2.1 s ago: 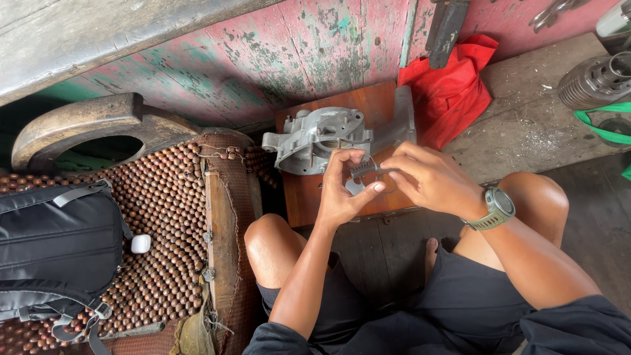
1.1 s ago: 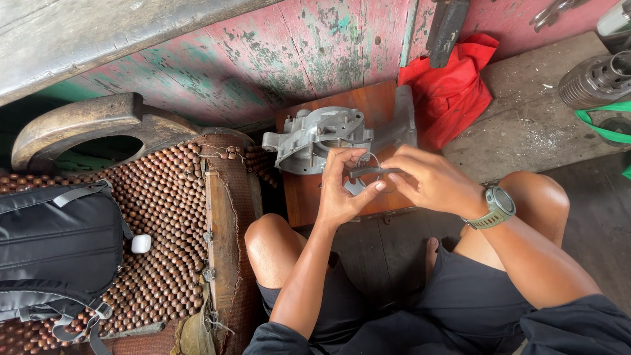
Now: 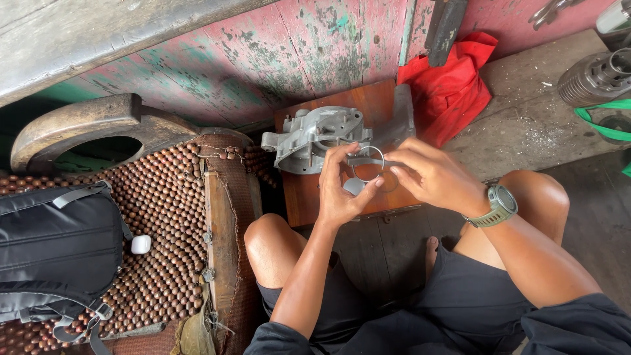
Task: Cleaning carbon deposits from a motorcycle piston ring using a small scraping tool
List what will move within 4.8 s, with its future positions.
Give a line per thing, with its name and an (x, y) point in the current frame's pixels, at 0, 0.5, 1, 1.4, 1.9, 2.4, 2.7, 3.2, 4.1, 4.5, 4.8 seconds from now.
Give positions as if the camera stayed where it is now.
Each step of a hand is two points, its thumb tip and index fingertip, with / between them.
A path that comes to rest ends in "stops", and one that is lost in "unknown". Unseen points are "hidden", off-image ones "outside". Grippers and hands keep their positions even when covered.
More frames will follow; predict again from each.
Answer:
thin metal piston ring: (367, 164) (364, 163) (361, 162) (359, 162) (356, 162) (352, 162) stops
left hand: (383, 179)/(355, 142) (381, 177)/(351, 143) (380, 177)/(346, 143) (380, 174)/(344, 142) (377, 171)/(342, 141) (375, 170)/(338, 140) stops

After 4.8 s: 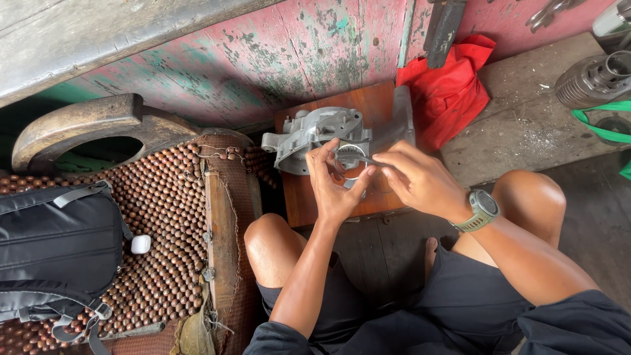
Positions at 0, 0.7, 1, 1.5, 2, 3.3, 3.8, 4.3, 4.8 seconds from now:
left hand: (374, 169)/(336, 139) (374, 169)/(340, 141) (376, 169)/(339, 139) (376, 169)/(342, 142) (372, 166)/(339, 141) (373, 167)/(340, 142) (361, 166)/(344, 143) (339, 163)/(352, 148) (328, 159)/(357, 167)

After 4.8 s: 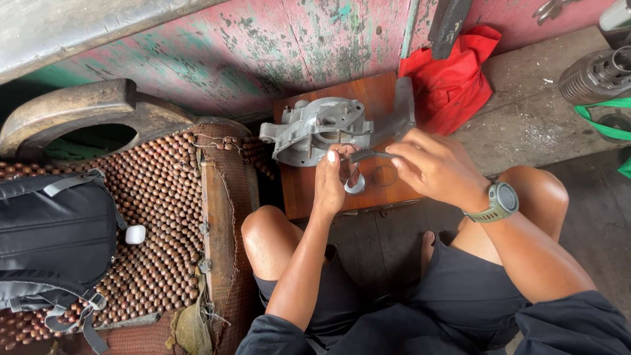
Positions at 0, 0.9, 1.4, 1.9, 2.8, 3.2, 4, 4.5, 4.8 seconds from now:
thin metal piston ring: (352, 166) (358, 168) (362, 165) (366, 164) (374, 166) (374, 165) (377, 162) stops
slim gray metal scraping tool: (380, 154) (384, 158) (386, 154) (388, 148) (387, 156) (387, 158) (388, 159) (393, 156) (392, 154)
left hand: (329, 152)/(358, 160) (338, 152)/(365, 155) (347, 155)/(371, 154) (351, 160)/(368, 153) (370, 175)/(373, 149) stops
right hand: (396, 159)/(387, 152) (396, 159)/(392, 153) (400, 154)/(389, 150) (401, 150)/(394, 144) (401, 151)/(389, 150) (397, 155)/(379, 150) (397, 156)/(381, 150) (397, 159)/(388, 139) (396, 156)/(389, 145)

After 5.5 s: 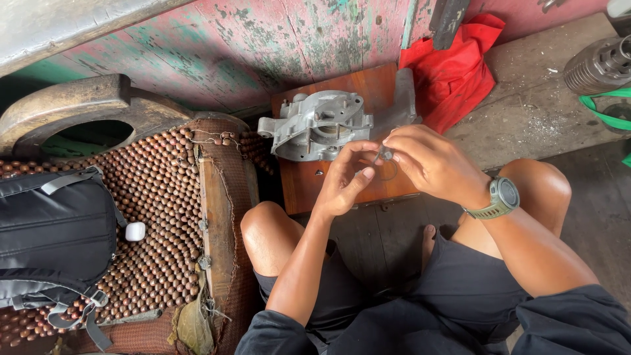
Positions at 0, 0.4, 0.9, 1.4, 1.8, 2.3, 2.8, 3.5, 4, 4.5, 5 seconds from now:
slim gray metal scraping tool: (389, 153) (390, 153) (392, 148) (390, 150) (390, 151) (389, 154) (392, 150) (390, 152) (391, 148) (391, 148) (406, 134)
left hand: (371, 170)/(376, 145) (370, 171)/(377, 146) (371, 173)/(378, 148) (371, 173)/(378, 147) (373, 174)/(380, 147) (374, 175)/(379, 147) (375, 175)/(379, 148) (373, 174)/(377, 158) (373, 174)/(379, 161) (372, 172)/(381, 166) (364, 166)/(383, 168)

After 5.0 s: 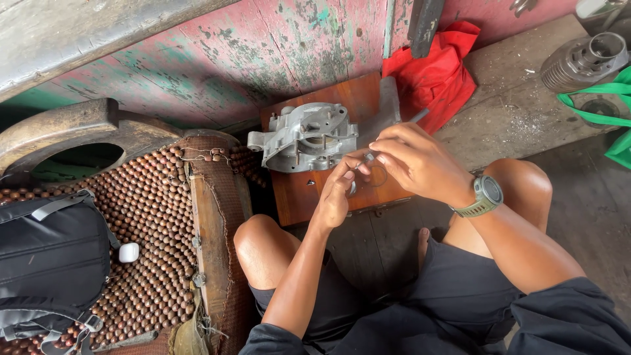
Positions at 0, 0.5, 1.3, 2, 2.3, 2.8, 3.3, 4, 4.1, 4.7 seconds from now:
slim gray metal scraping tool: (388, 142) (388, 143) (395, 134) (393, 134) (395, 132) (394, 134) (398, 131) (396, 130) (393, 135) (391, 134)
left hand: (350, 175)/(369, 176) (355, 165)/(365, 177) (361, 166)/(367, 176) (362, 168)/(366, 174) stops

